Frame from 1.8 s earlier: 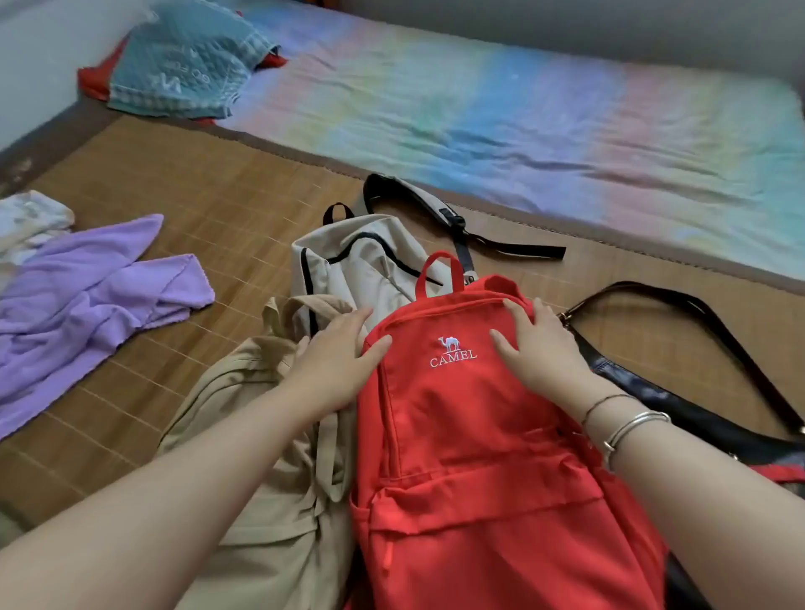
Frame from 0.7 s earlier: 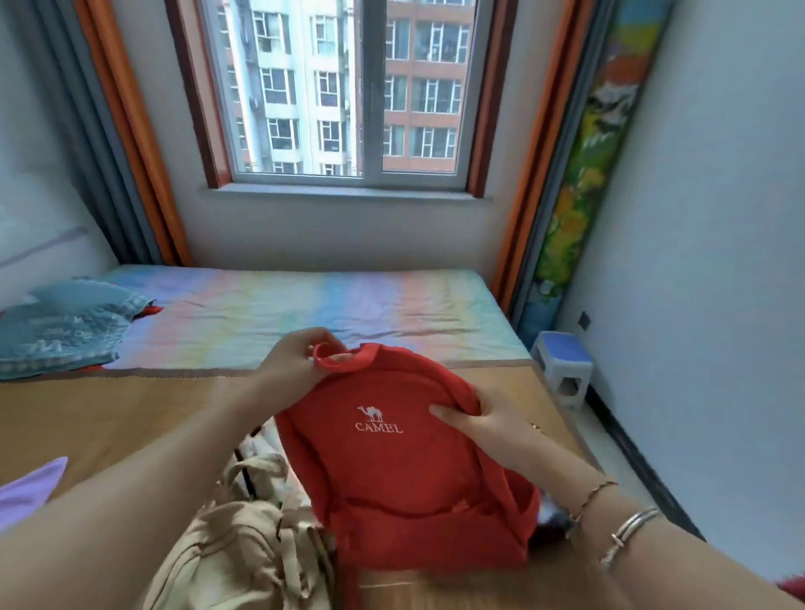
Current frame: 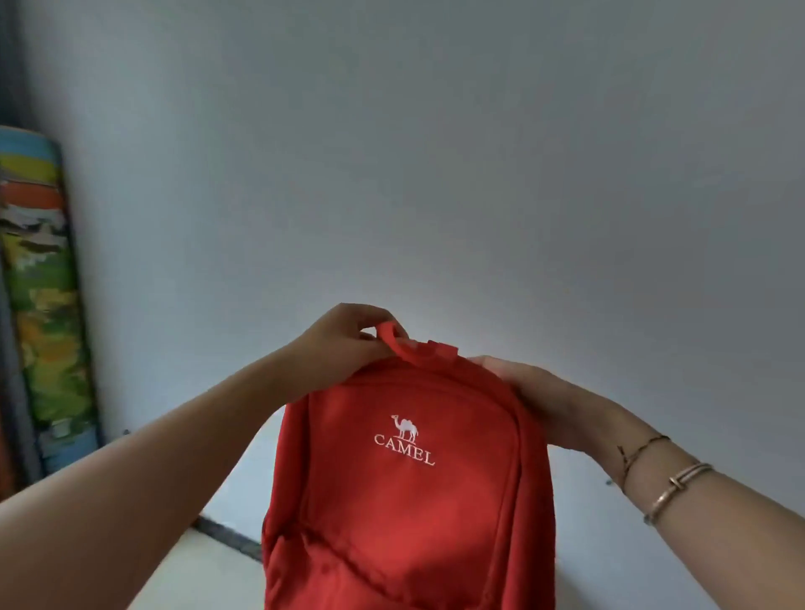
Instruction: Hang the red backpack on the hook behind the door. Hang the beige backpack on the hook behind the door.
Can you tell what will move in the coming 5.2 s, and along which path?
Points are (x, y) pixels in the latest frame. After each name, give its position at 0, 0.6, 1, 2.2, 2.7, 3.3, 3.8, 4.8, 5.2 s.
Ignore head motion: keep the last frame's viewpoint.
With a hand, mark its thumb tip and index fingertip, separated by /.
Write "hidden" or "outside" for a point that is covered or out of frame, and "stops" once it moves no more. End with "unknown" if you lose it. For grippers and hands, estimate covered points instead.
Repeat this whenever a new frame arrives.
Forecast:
red CAMEL backpack: (413, 491) (790, 468) outside outside outside outside outside hidden hidden
left hand: (412, 342)/(410, 350) (801, 367)/(780, 367) outside outside unknown
right hand: (468, 378)/(442, 376) outside outside unknown

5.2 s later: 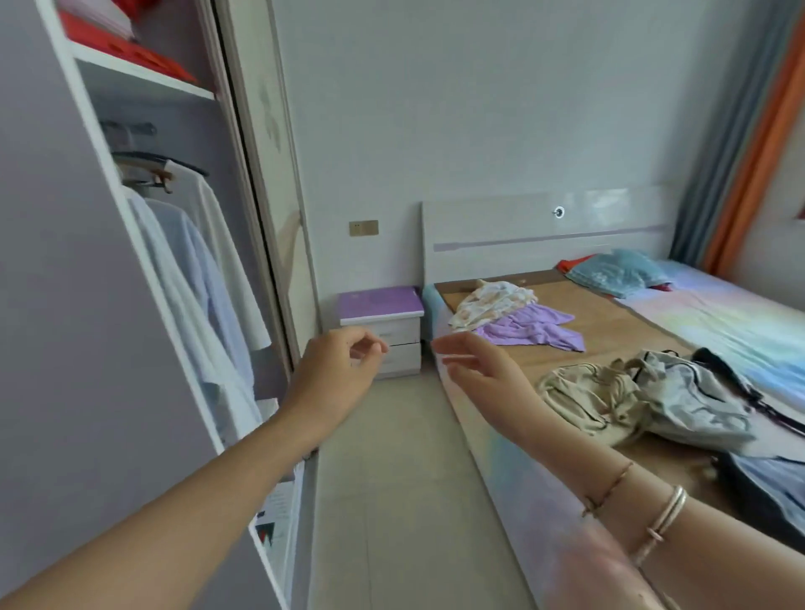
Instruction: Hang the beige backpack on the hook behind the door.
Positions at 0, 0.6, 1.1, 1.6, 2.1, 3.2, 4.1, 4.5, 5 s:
beige backpack: (594, 400) (594, 400) (594, 400) (594, 400) (581, 403) (543, 339) (281, 441) outside hidden
left hand: (375, 345)/(388, 353) (560, 329)/(568, 332) (599, 353)/(603, 358) (582, 370)/(587, 373) (571, 368)/(576, 368) (526, 299)/(499, 276) (182, 336)/(220, 306) unknown
right hand: (453, 369)/(430, 347) (649, 335)/(640, 325) (654, 345)/(647, 341) (622, 365)/(628, 367) (618, 375)/(613, 379) (555, 282)/(539, 293) (277, 287)/(281, 280) unknown

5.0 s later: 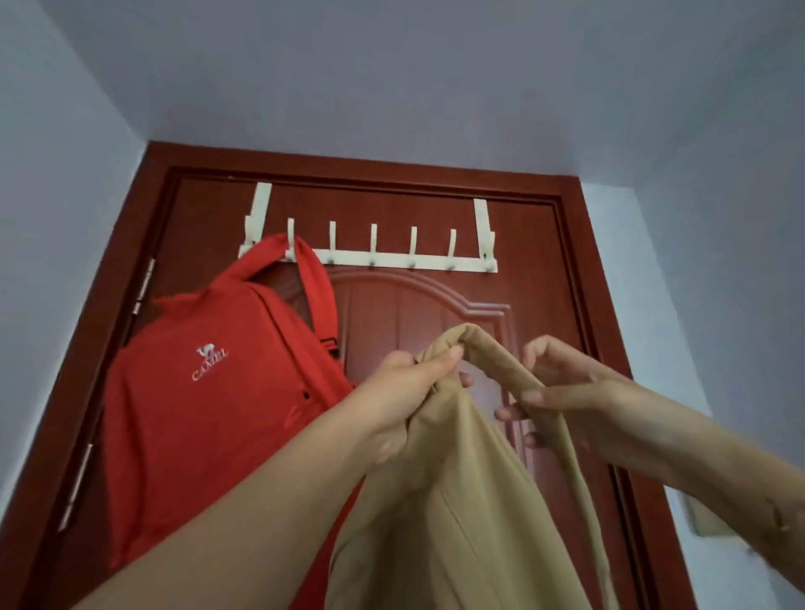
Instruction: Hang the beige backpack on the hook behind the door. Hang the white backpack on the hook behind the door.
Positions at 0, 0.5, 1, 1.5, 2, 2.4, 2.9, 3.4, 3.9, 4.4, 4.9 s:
beige backpack: (453, 516) (316, 375) (351, 330) (368, 316) (387, 387) (384, 467) stops
left hand: (460, 352)/(465, 379) (350, 253)/(340, 246) (309, 249)/(323, 228) (331, 258)/(323, 221) (325, 284)/(322, 250) (369, 267)/(375, 279) outside unknown
right hand: (525, 407)/(530, 380) (427, 303)/(422, 298) (353, 248)/(335, 237) (332, 262)/(331, 228) (352, 306)/(342, 272) (447, 319)/(423, 296) unknown

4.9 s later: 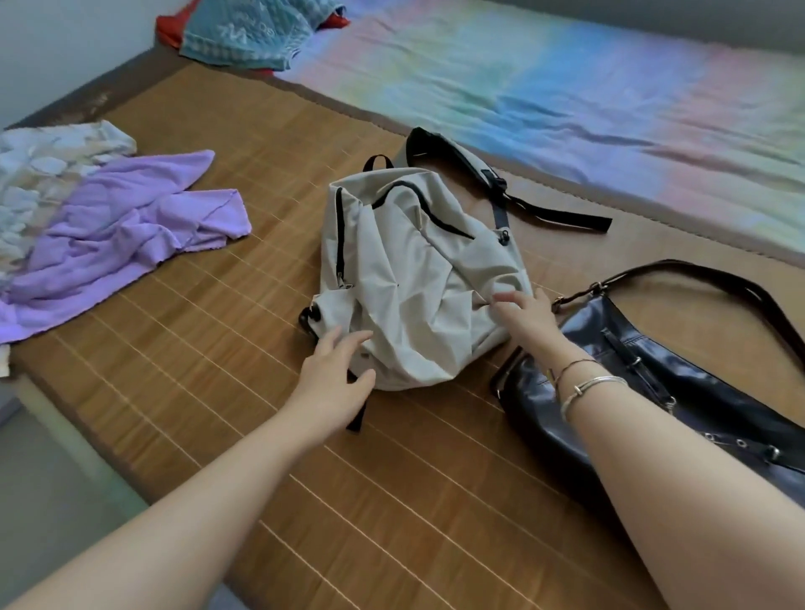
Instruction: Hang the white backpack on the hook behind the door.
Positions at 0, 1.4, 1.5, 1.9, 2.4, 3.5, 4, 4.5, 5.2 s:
white backpack with black trim: (418, 277) (356, 432) (396, 420) hidden hidden hidden hidden hidden hidden
left hand: (373, 363)/(375, 326) (330, 270)/(327, 228) (339, 221)/(344, 183) unknown
right hand: (495, 305)/(487, 297) (404, 328)/(396, 321) (425, 318)/(413, 307) unknown

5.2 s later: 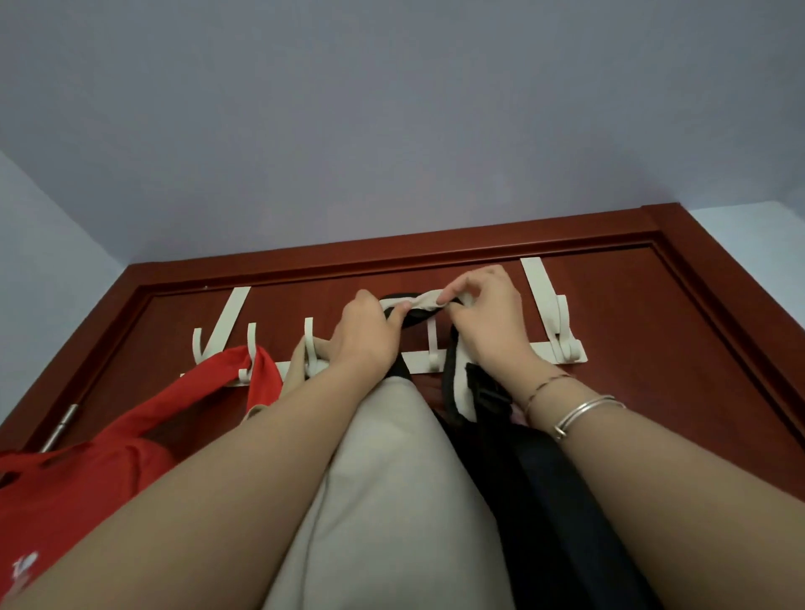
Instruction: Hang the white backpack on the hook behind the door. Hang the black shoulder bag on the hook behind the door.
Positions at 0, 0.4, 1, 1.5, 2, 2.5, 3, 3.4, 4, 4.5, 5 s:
white backpack with black trim: (396, 509) (401, 527) hidden hidden hidden hidden hidden hidden hidden hidden hidden
left hand: (403, 297)/(375, 312) (413, 338)/(395, 327) (471, 546)/(452, 460) unknown
right hand: (452, 301)/(437, 298) (446, 332)/(430, 319) (685, 546)/(649, 467) unknown

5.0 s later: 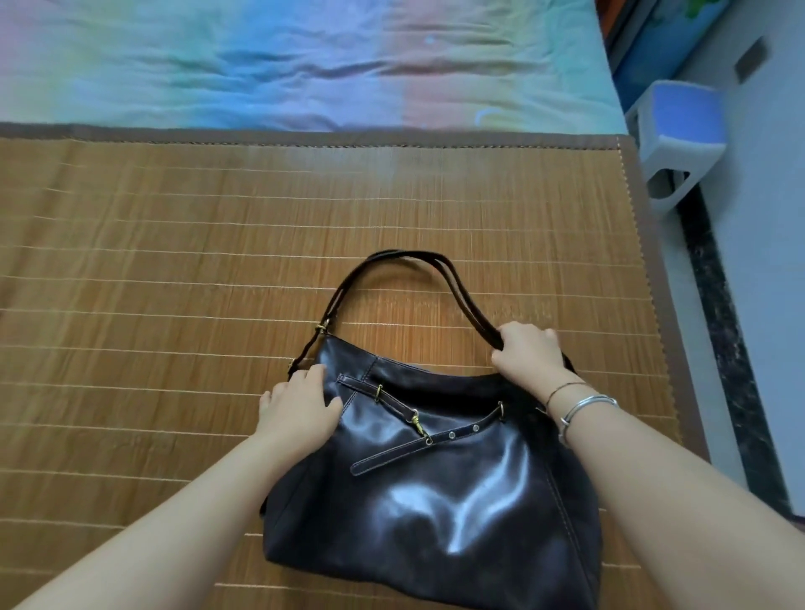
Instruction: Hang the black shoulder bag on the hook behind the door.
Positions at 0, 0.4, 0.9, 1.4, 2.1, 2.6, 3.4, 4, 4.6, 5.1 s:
black leather shoulder bag: (434, 484) (397, 600) hidden hidden hidden hidden hidden hidden hidden hidden
left hand: (335, 393)/(321, 360) (317, 375)/(258, 227) unknown
right hand: (499, 343)/(498, 335) (501, 331)/(455, 310) unknown

